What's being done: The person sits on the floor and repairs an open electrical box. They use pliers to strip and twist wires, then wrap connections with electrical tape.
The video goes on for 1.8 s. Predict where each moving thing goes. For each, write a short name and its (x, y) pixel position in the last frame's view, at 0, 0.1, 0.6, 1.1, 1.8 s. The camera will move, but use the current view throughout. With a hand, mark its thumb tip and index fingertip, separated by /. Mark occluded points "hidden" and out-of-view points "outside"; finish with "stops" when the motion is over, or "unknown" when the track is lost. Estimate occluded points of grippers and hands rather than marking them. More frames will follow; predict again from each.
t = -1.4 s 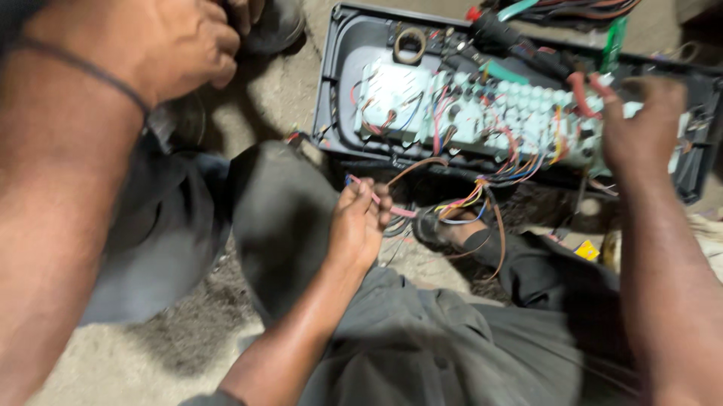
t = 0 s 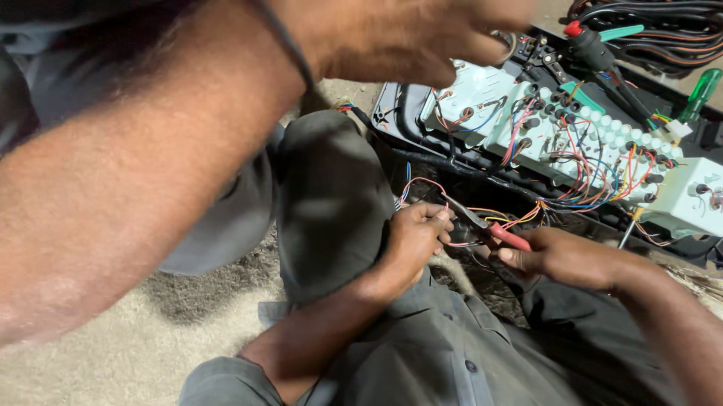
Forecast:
red-handled pliers: (490, 228) (491, 228) (476, 222) (479, 232) (637, 233)
bundle of thin colored wires: (435, 212) (433, 211) (434, 213) (438, 221) (574, 117)
left hand: (448, 213)/(451, 217) (448, 213)/(452, 218) (453, 217)/(455, 227) (446, 221)/(452, 224) (581, 98)/(583, 90)
right hand: (499, 258)/(520, 263) (499, 259)/(517, 255) (480, 253)/(491, 230) (482, 238)/(474, 261) (611, 255)/(596, 243)

